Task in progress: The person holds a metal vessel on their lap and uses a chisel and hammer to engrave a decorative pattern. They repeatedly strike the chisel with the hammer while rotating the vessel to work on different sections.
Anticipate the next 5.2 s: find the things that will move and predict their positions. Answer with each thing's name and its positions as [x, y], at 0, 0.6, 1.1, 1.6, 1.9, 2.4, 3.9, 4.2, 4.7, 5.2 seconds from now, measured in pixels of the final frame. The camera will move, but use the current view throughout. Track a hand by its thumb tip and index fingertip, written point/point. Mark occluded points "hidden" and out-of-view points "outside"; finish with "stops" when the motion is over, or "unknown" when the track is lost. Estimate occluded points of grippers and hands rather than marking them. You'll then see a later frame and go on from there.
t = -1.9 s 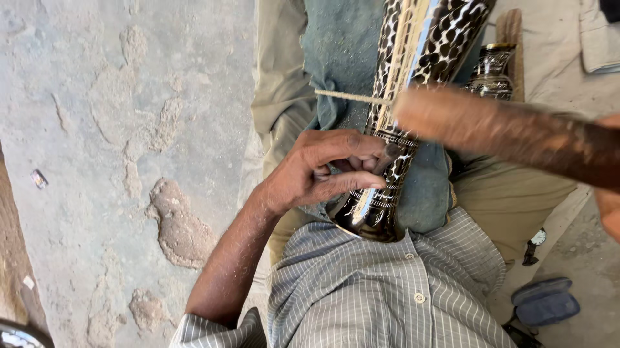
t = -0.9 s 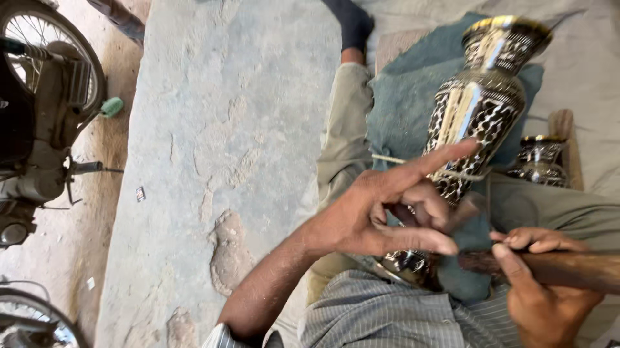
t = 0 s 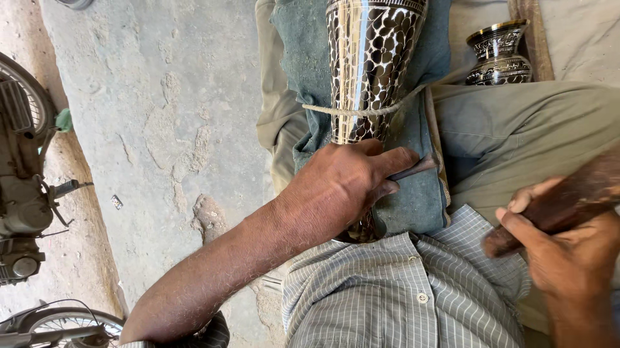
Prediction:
large black engraved metal vase: [368, 87] [368, 87] [368, 87] [368, 87] [368, 87] [368, 87] [368, 87] [368, 87] [368, 87] [389, 79]
small metal chisel: [409, 169] [412, 172] [405, 168] [392, 161] [390, 164] [380, 159] [423, 162] [423, 159] [292, 149] [331, 205]
wooden mallet stick: [572, 201] [593, 200] [533, 157] outside outside [583, 107] [549, 153] [588, 143] [449, 176] [449, 176]
left hand: [396, 193]/[418, 156] [403, 191]/[427, 159] [395, 193]/[416, 159] [385, 189]/[402, 151] [378, 187]/[401, 153] [370, 186]/[390, 149] [393, 174]/[425, 144] [391, 164]/[425, 139] [306, 149]/[298, 140] [359, 201]/[333, 189]
right hand: [512, 217]/[527, 194] [537, 206]/[568, 183] [559, 212]/[558, 180] [588, 188]/[594, 149] [582, 175]/[598, 167] [592, 160]/[603, 143] [537, 207]/[551, 185] [530, 210]/[545, 197] [436, 233]/[440, 185] [415, 214]/[410, 195]

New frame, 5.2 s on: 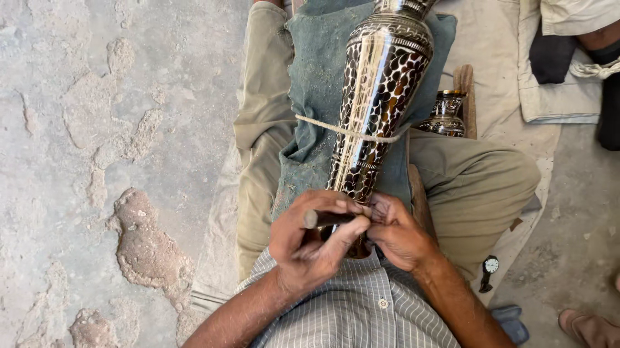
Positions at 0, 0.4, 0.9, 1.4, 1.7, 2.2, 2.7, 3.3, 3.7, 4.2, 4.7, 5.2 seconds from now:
small metal chisel: [331, 218] [276, 181] [281, 178] [311, 177] [345, 175] [357, 179] [352, 182] [352, 188] [354, 188] stops
wooden mallet stick: [422, 208] [422, 208] [422, 208] [416, 217] [437, 241] [517, 150] [484, 153] [502, 152] [469, 178] [520, 153] [535, 153] [472, 200]
left hand: [358, 217]/[337, 203] [297, 189]/[286, 177] [294, 184]/[289, 172] [326, 204]/[320, 194] [346, 204]/[345, 166] [355, 209]/[357, 169] [350, 213]/[355, 174] [346, 215]/[355, 179] [347, 216]/[358, 180] stops
right hand: [369, 234]/[367, 216] [432, 279]/[438, 246] [389, 256]/[395, 215] [412, 266]/[424, 221] [443, 258]/[461, 213] [504, 219]/[506, 186] [512, 202]/[508, 183] [523, 217]/[511, 192] [523, 223]/[515, 200] [520, 222]/[515, 204] [519, 219]/[520, 205] [520, 223]/[524, 213]

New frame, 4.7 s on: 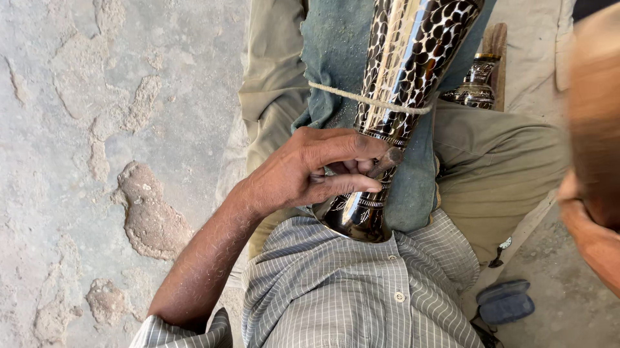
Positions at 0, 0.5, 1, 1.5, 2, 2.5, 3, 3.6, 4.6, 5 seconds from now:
small metal chisel: [385, 164] [384, 166] [407, 169] [415, 171] [422, 168] [423, 169] [427, 170] [430, 172] [408, 170] [409, 169]
wooden mallet stick: [596, 121] [510, 174] [550, 169] [474, 178] [477, 175] [473, 177] [529, 167] [493, 175] [477, 170] [464, 164]
left hand: [372, 194]/[390, 152] [375, 191]/[390, 156] [403, 194]/[397, 172] [411, 191]/[419, 159] [412, 191]/[422, 159] [414, 191]/[423, 157] [416, 191]/[426, 157] [420, 190]/[434, 158] [404, 189]/[411, 158] [404, 189]/[411, 154]
right hand: [559, 196]/[562, 180] [559, 199]/[566, 189] [508, 218]/[511, 210] [506, 225]/[515, 196] [501, 223]/[507, 193] [500, 219]/[506, 194] [499, 211]/[512, 194] [495, 221]/[504, 201] [503, 214]/[512, 190] [504, 195]/[514, 173]

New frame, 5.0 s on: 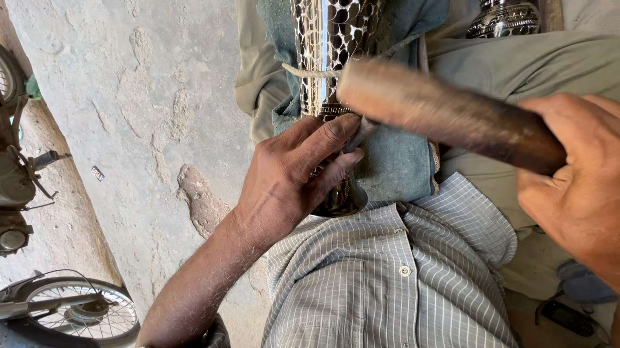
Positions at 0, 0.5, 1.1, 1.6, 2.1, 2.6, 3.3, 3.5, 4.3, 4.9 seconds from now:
small metal chisel: [357, 137] [363, 133] [364, 138] [365, 140] [367, 141] [330, 131] [341, 133] [343, 135] [343, 138] [342, 144]
wooden mallet stick: [457, 116] [533, 93] [489, 129] [543, 107] [585, 108] [484, 114] [510, 61] [526, 77] [500, 114] [493, 130]
left hand: [357, 162]/[355, 120] [360, 164]/[367, 120] [358, 167]/[366, 123] [356, 168]/[366, 125] [354, 168]/[368, 125] [337, 158]/[327, 122] [342, 166]/[338, 118] [342, 167]/[340, 119] [337, 169]/[343, 123] [333, 171]/[340, 130]
right hand: [514, 148]/[519, 116] [538, 163]/[542, 129] [525, 168]/[536, 158] [522, 169]/[531, 146] [532, 174]/[537, 151] [538, 151]/[547, 121] [507, 133]/[519, 82] [535, 148]/[542, 118] [547, 150]/[555, 133] [551, 157]/[552, 136]

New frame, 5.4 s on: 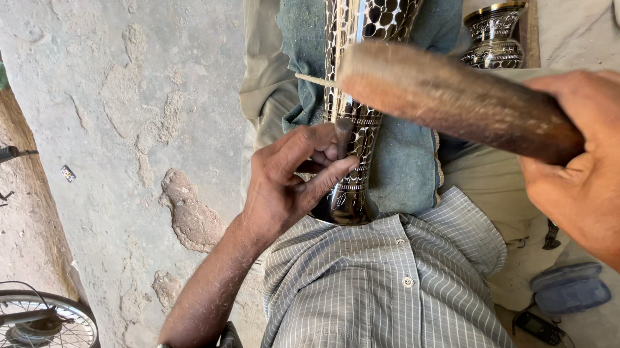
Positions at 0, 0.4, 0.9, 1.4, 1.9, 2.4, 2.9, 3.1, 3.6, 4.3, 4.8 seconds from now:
small metal chisel: [342, 141] [346, 140] [349, 144] [352, 145] [354, 147] [351, 147] [408, 143] [414, 145] [403, 145] [398, 146] [383, 147]
wooden mallet stick: [465, 102] [491, 63] [470, 121] [470, 127] [499, 102] [584, 97] [575, 170] [578, 143] [477, 143] [500, 145] [564, 174]
left hand: [351, 169]/[341, 141] [351, 173]/[346, 140] [351, 174]/[351, 135] [352, 175]/[355, 135] [353, 176]/[357, 138] [361, 176]/[359, 149] [397, 165]/[408, 138] [397, 162]/[416, 132] [397, 166]/[405, 136] [386, 174]/[397, 137] [373, 175]/[385, 138]
right hand: [525, 141]/[522, 97] [528, 139]/[520, 88] [532, 160]/[521, 118] [549, 158]/[531, 123] [525, 149]/[531, 107] [512, 152]/[523, 140] [478, 200]/[496, 179] [485, 199]/[497, 179] [507, 187]/[510, 192] [510, 194]/[511, 170] [522, 171]/[536, 145]

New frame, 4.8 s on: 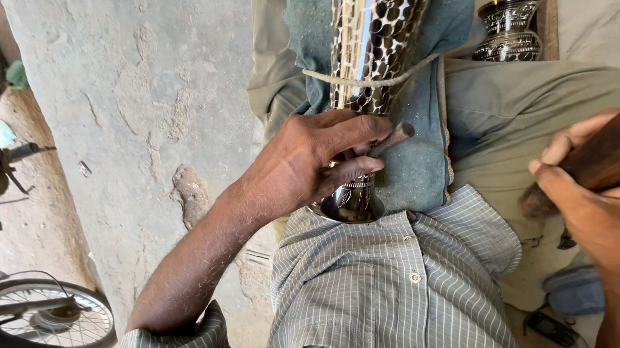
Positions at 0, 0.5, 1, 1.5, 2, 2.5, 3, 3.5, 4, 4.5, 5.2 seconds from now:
large black engraved metal vase: [368, 64] [368, 64] [368, 64] [368, 64] [375, 48] [390, 64] stops
small metal chisel: [389, 141] [382, 145] [369, 140] [347, 139] [285, 121] [310, 129] [391, 154] [397, 149] [400, 151] [403, 155] [406, 159]
wooden mallet stick: [581, 169] [501, 133] outside [517, 94] [416, 136] [416, 136] [504, 157] [566, 130] [535, 145] [605, 128] [603, 152]
left hand: [380, 170]/[392, 132] [368, 170]/[386, 132] [355, 168]/[378, 128] [341, 161]/[345, 134] [298, 123]/[283, 109] [330, 139]/[315, 123] [389, 180]/[394, 146] [394, 177]/[406, 135] [392, 178]/[404, 137] [393, 180]/[408, 140] [393, 183]/[413, 141]
right hand: [537, 167]/[553, 139] [561, 173]/[572, 144] [609, 164]/outside [582, 158]/[597, 124] [412, 222]/[415, 156] [443, 187]/[443, 142] [478, 199]/[500, 138] [518, 200]/[530, 177] [540, 197]/[543, 179] [539, 198]/[549, 163] [532, 200]/[550, 172]

